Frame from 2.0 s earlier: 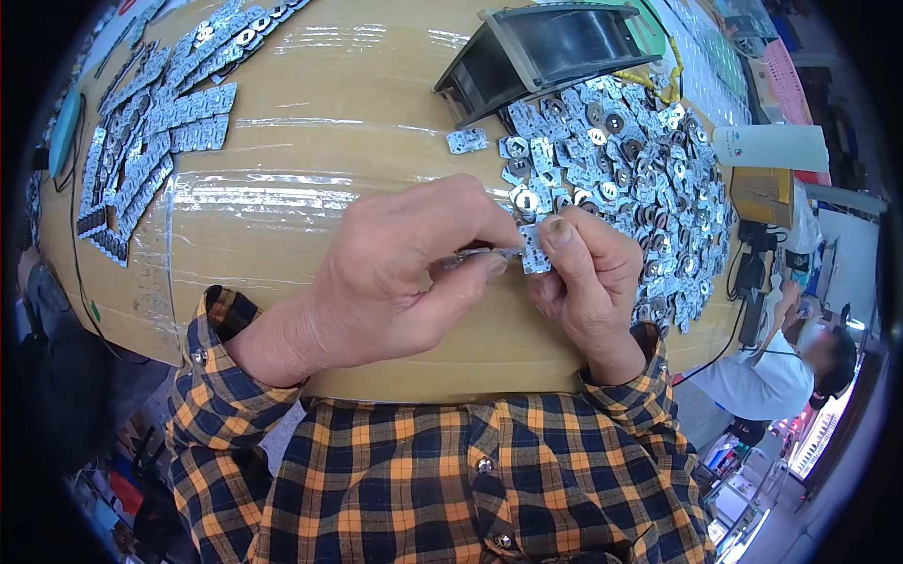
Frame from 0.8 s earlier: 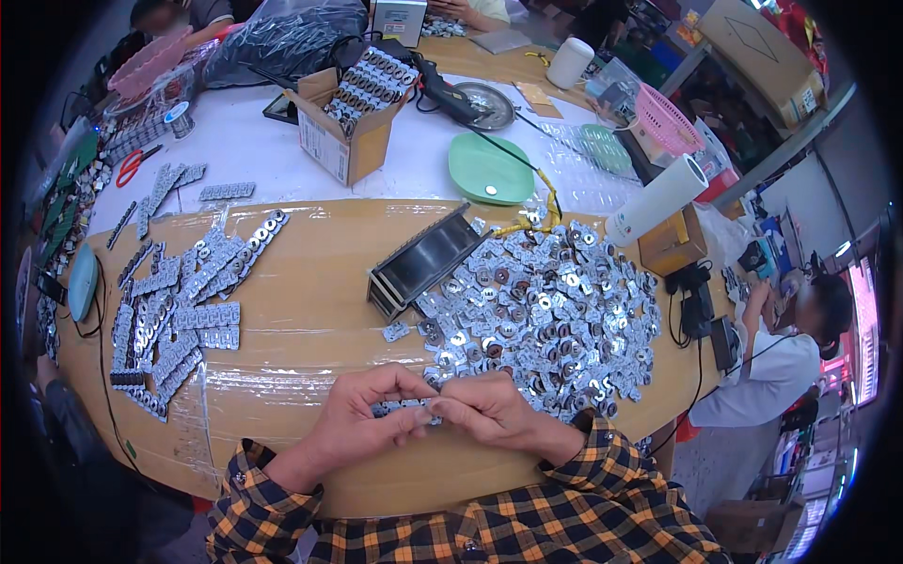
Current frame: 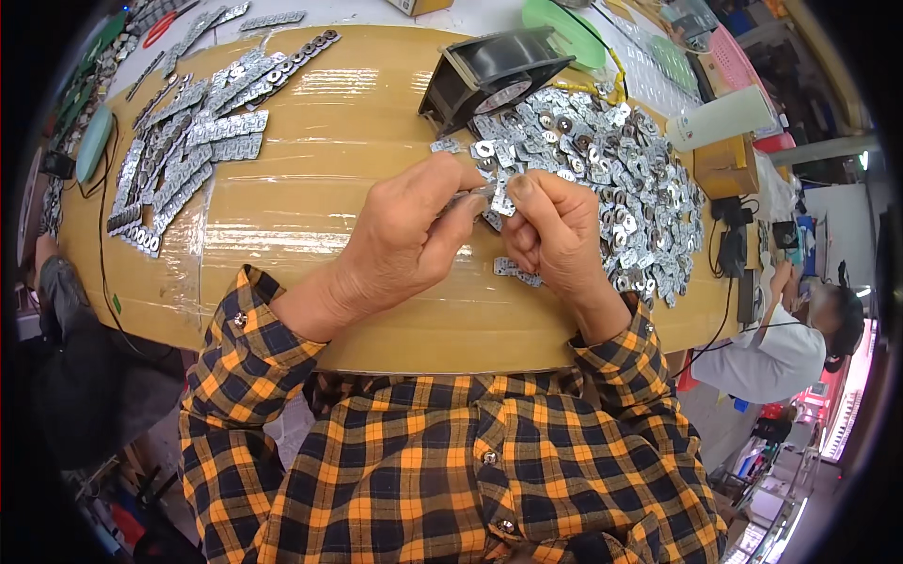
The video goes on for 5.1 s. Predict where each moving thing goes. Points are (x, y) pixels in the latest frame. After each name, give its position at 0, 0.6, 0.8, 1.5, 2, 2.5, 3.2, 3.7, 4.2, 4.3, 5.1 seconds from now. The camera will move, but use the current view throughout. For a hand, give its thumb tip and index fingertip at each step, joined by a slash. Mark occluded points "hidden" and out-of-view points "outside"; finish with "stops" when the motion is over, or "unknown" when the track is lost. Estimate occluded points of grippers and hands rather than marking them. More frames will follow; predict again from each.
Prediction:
short circuit board strip: (468, 199) (489, 202) (487, 208) (490, 213) (455, 194) (469, 216) (468, 216) (461, 200) (479, 201) (471, 199) (473, 222)
left hand: (474, 203)/(473, 192) (468, 215)/(478, 195) (466, 217)/(484, 193) (471, 228)/(485, 204) (458, 200)/(470, 189) (472, 215)/(491, 209) (477, 215)/(477, 215) (471, 208)/(481, 189) (464, 211)/(478, 184) (468, 216)/(476, 186) (467, 228)/(484, 203)
right hand: (518, 180)/(518, 225) (521, 202)/(516, 231) (521, 210)/(520, 236) (519, 207)/(523, 239) (516, 198)/(537, 231) (514, 224)/(519, 250) (491, 231)/(498, 239) (517, 197)/(511, 238) (505, 208)/(503, 245) (505, 208)/(503, 245) (520, 191)/(520, 229)

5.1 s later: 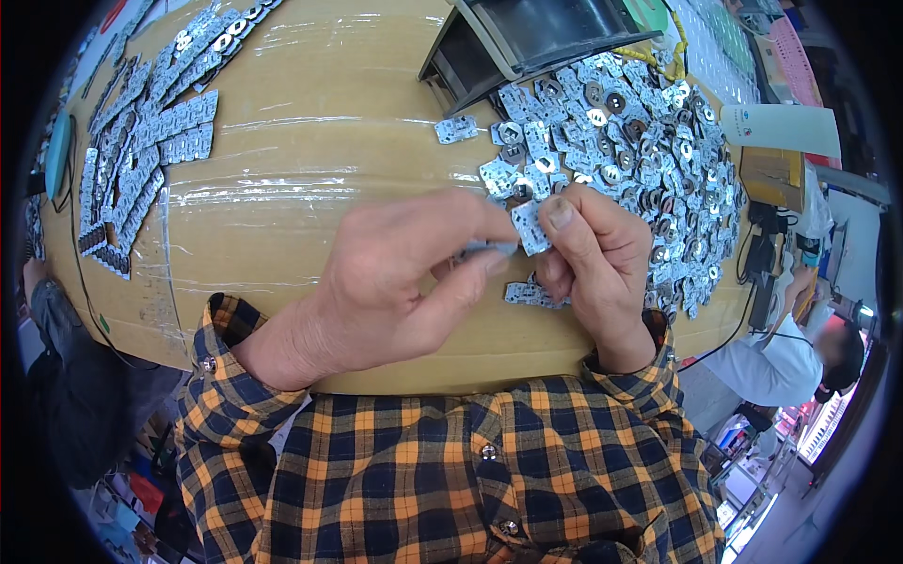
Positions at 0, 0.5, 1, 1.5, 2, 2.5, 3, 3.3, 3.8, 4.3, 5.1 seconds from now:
short circuit board strip: (490, 248) (501, 240) (500, 252) (499, 223) (499, 232) (499, 241) (485, 220) (503, 232) (520, 261) (525, 239) hidden
silver coin battery: hidden hidden hidden (547, 220) (543, 225) (550, 219) (526, 219) (527, 236) hidden hidden hidden
left hand: (481, 254)/(507, 224) (490, 243)/(508, 221) (498, 263)/(515, 235) (476, 240)/(496, 195) (484, 236)/(500, 214) (471, 244)/(511, 219) (469, 228)/(495, 206) (487, 244)/(500, 208) (492, 252)/(521, 229) (504, 269)/(501, 243) (335, 181)/(323, 131)
right hand: (555, 204)/(548, 248) (513, 247)/(535, 257) (538, 262)/(539, 291) (540, 233)/(528, 264) (534, 232)/(528, 270) (542, 221)/(536, 260) (520, 226)/(536, 238) (520, 244)/(531, 263) (545, 247)/(530, 292) (550, 227)/(540, 280) (574, 205)/(562, 241)

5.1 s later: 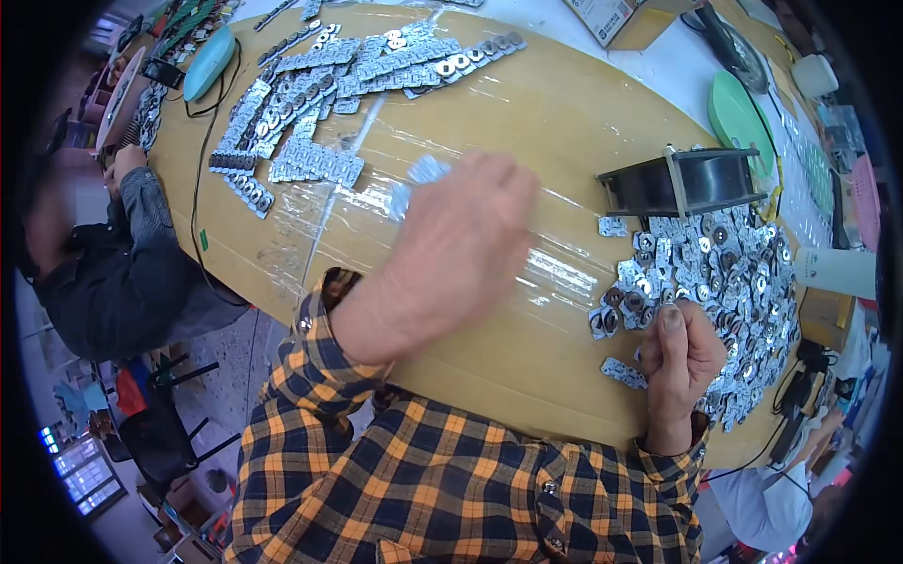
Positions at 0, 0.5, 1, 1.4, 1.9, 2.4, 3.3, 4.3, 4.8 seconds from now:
long circuit board strip: hidden (483, 293) (483, 293) (489, 312) (558, 305) (574, 326) (562, 330) (580, 367) (580, 339)
long circuit board strip: (420, 183) (490, 230) (490, 230) (484, 269) (431, 263) stops
circuit board strip with round discs: (468, 59) (489, 81) (515, 91) (526, 117) (432, 158) stops
long circuit board strip: hidden hidden (466, 180) (444, 201) (453, 184) stops
long circuit board strip: hidden hidden (451, 218) (442, 245) (482, 206) stops
left hand: (516, 232)/(525, 190) (472, 124)/(471, 68) (524, 121)/(495, 86) (512, 136)/(508, 109) (549, 337)/(571, 320) (563, 325)/(605, 300) (582, 363)/(582, 331) (588, 353)/(596, 296) (639, 345)/(632, 339)
right hand: (676, 311)/(658, 336) (670, 313)/(651, 336) (646, 332)/(632, 349) (676, 462)/(662, 470) outside (638, 522)/(617, 532) (623, 407)/(603, 409) (642, 412)/(638, 413) (663, 320)/(643, 362)

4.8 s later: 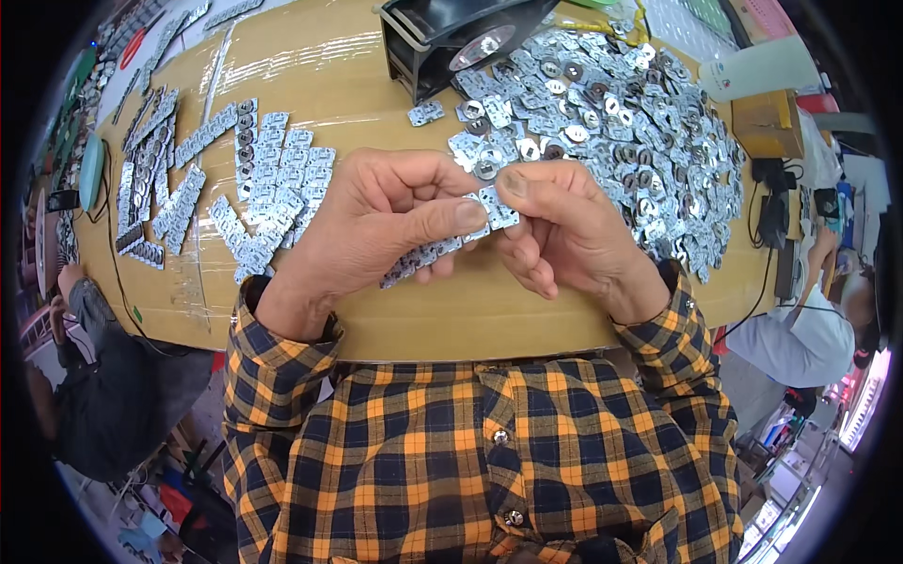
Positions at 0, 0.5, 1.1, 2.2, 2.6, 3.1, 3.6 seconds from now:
long circuit board strip: (449, 240) (463, 211) (487, 214) (485, 210) (459, 237) (460, 246) (502, 234)
left hand: (483, 211)/(484, 210) (447, 207)/(467, 164) (458, 202)/(463, 172) (456, 194)/(464, 170) (465, 214)/(472, 199) (478, 219)/(483, 194) (461, 206)/(482, 176)
right hand: (512, 174)/(516, 231) (530, 164)/(525, 202) (520, 184)/(515, 209) (525, 165)/(528, 205) (515, 207)/(518, 223) (531, 181)/(535, 241) (520, 178)/(529, 228)

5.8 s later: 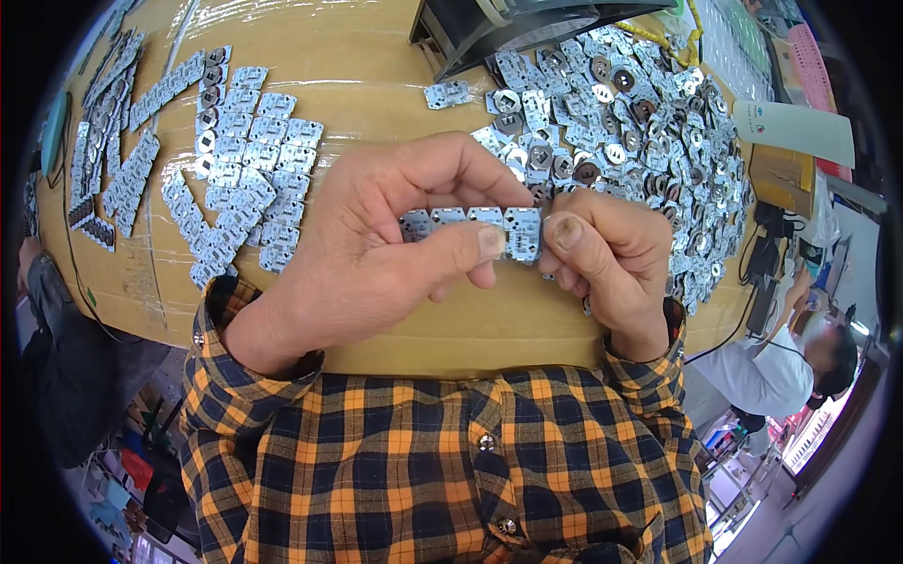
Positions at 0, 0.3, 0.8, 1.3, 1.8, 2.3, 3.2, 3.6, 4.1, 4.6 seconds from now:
long circuit board strip: (470, 227) (475, 231) (475, 237) (486, 224) (504, 218) (508, 210) (494, 208) (494, 230) (507, 224) (524, 221)
silver coin battery: hidden hidden hidden hidden hidden hidden (573, 207) (558, 228) hidden hidden
left hand: (502, 232)/(515, 201) (511, 237)/(523, 209) (506, 249)/(526, 214) (514, 241)/(501, 229) (497, 230)/(515, 188) (483, 213)/(506, 184) (496, 228)/(526, 198) (504, 242)/(517, 220) (514, 228)/(513, 226) (487, 223)/(520, 190)
right hand: (556, 221)/(544, 253) (551, 224)/(539, 261) (531, 241)/(535, 263) (539, 229)/(547, 250) (574, 192)/(567, 240) (562, 198)/(556, 245) (586, 208)/(564, 226) (553, 226)/(546, 257) (570, 203)/(552, 261) (570, 201)/(562, 250)

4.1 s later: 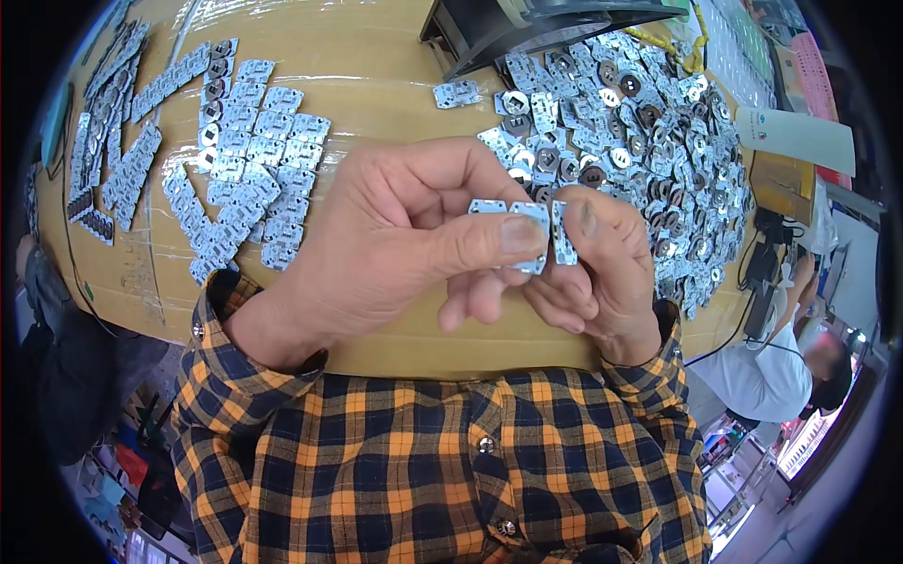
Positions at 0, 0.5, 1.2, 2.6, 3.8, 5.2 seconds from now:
long circuit board strip: (511, 226) (528, 223) (520, 233) (524, 251) (544, 223) (560, 239)
left hand: (519, 231)/(516, 228) (491, 225)/(525, 193) (495, 238)/(527, 210) (518, 235)/(531, 222) (507, 245)/(539, 216) (524, 257)/(534, 211)
right hand: (573, 205)/(555, 263) (573, 204)/(563, 252) (579, 194)/(568, 246) (581, 207)/(564, 275) (593, 193)/(567, 229) (598, 194)/(568, 265)

